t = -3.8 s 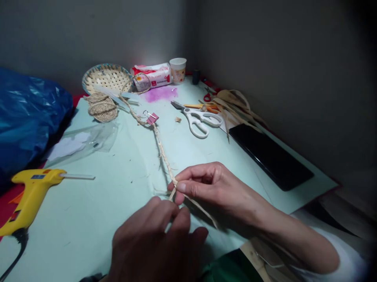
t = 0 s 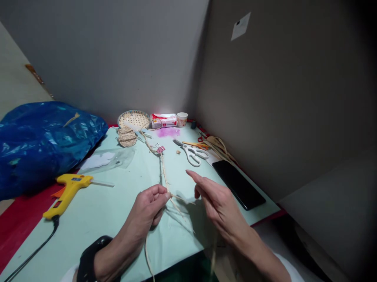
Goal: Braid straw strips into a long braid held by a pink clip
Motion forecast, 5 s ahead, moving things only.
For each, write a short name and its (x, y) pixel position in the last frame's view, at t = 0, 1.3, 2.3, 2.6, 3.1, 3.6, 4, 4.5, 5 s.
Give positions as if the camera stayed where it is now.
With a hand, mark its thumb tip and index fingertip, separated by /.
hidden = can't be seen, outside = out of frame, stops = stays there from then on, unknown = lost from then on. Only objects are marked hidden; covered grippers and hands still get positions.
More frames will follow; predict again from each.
straw braid: (164, 171) (167, 170) (165, 171) (164, 171) (163, 171) (161, 175) (161, 177) (161, 181) (165, 181)
straw strip: (214, 243) (203, 247) hidden hidden (148, 257) (158, 245) (168, 268) hidden hidden
left hand: (172, 190)/(168, 200) (174, 190)/(171, 198) (176, 197)/(173, 200) (174, 196)/(173, 201) (172, 196)/(170, 203) (169, 202)/(165, 198) (165, 203)/(165, 199) (162, 208)/(162, 221) (169, 229)/(174, 226)
right hand: (199, 190)/(184, 176) (179, 197)/(176, 205) (177, 205)/(170, 213) (171, 207)/(167, 208) (172, 193)/(170, 203) (165, 201)/(167, 214) (168, 201)/(164, 207) (164, 202)/(160, 210) (168, 199)/(167, 208)

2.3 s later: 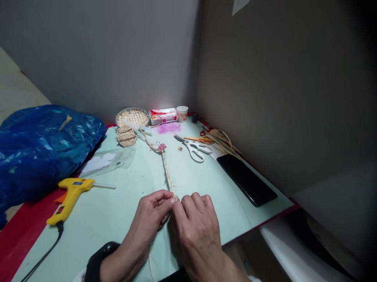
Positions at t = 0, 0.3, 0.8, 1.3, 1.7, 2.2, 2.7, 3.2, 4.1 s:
straw braid: (167, 171) (166, 170) (164, 171) (162, 175) (163, 177) (163, 182) (167, 182) stops
straw strip: hidden hidden (153, 264) (164, 249) (176, 273) hidden hidden hidden hidden
left hand: (180, 197)/(177, 201) (178, 197)/(177, 201) (175, 197)/(174, 204) (172, 204)/(168, 199) (169, 205)/(168, 200) (165, 211)/(167, 224) (174, 233)/(179, 229) (185, 206)/(180, 211) (182, 210)/(177, 219)
right hand: (181, 207)/(175, 215) (175, 209)/(171, 209) (175, 195)/(174, 204) (169, 203)/(172, 216) (171, 203)/(168, 208) (168, 203)/(164, 212) (171, 201)/(171, 210) (177, 200)/(175, 208) (184, 208)/(185, 213)

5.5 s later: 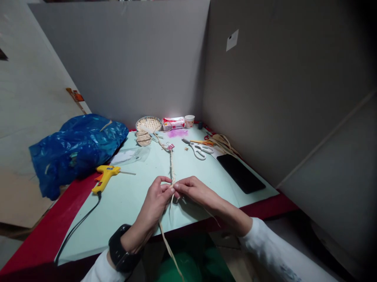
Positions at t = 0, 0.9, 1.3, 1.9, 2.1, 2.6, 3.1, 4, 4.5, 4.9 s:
left hand: (177, 186)/(172, 183) (174, 197)/(178, 198) (182, 203)/(185, 212) (184, 179)/(181, 189) (182, 180)/(179, 190) (181, 184)/(178, 191) (183, 188)/(180, 192) (181, 186)/(176, 191) (177, 190)/(174, 198) (174, 190)/(173, 201)
right hand: (175, 185)/(179, 198) (174, 184)/(171, 191) (177, 183)/(176, 191) (179, 182)/(181, 193) (178, 182)/(180, 193) (178, 187)/(178, 189) (183, 187)/(181, 189) (188, 197)/(181, 196) (177, 188)/(178, 198) (178, 187)/(180, 200)

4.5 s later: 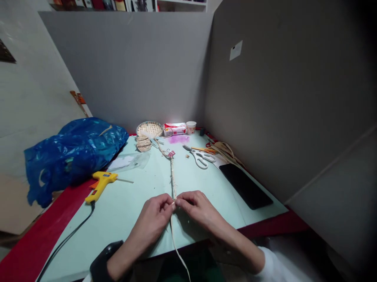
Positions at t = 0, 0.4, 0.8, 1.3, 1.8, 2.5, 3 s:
left hand: (177, 204)/(173, 213) (173, 204)/(171, 216) (179, 216)/(182, 222) (178, 198)/(178, 201) (183, 205)/(183, 208) (183, 194)/(179, 201) (182, 197)/(179, 205)
right hand: (176, 201)/(177, 212) (178, 201)/(179, 215) (175, 200)/(174, 211) (178, 198)/(178, 209) (181, 199)/(179, 199) (188, 198)/(186, 206) (188, 215)/(180, 214)

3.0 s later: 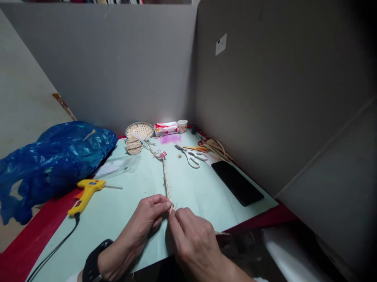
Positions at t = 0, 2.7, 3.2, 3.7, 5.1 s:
straw braid: (166, 179) (158, 164) (156, 164) (155, 164) (162, 156)
pink binder clip: (163, 155) (165, 145) (163, 145) (164, 142) (163, 152)
left hand: (174, 200)/(170, 209) (155, 179)/(149, 187) unknown
right hand: (178, 220)/(171, 219) (167, 145)/(164, 145) (162, 145)/(165, 145) (160, 135)/(160, 138) (163, 148)/(166, 150)

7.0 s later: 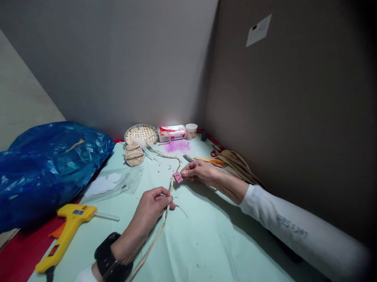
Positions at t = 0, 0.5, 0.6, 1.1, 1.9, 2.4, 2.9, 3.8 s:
straw braid: (173, 176) (168, 173) (165, 170) (165, 169) (167, 168) (167, 172) (167, 170) (166, 174)
pink binder clip: (178, 177) (172, 169) (170, 165) (169, 170) stops
left hand: (177, 197)/(172, 199) (172, 190)/(168, 193) (170, 185)/(166, 188) (173, 185)/(169, 187) (177, 191)/(173, 196) (179, 190)/(175, 198) (178, 190)/(174, 196) (176, 194)/(174, 188)
right hand: (180, 174)/(183, 178) (173, 167)/(169, 167) (171, 163)/(168, 163) (169, 164)/(168, 169) (180, 179)/(171, 168) (231, 156)/(227, 161) (223, 153)/(224, 153) (188, 194)/(184, 191)

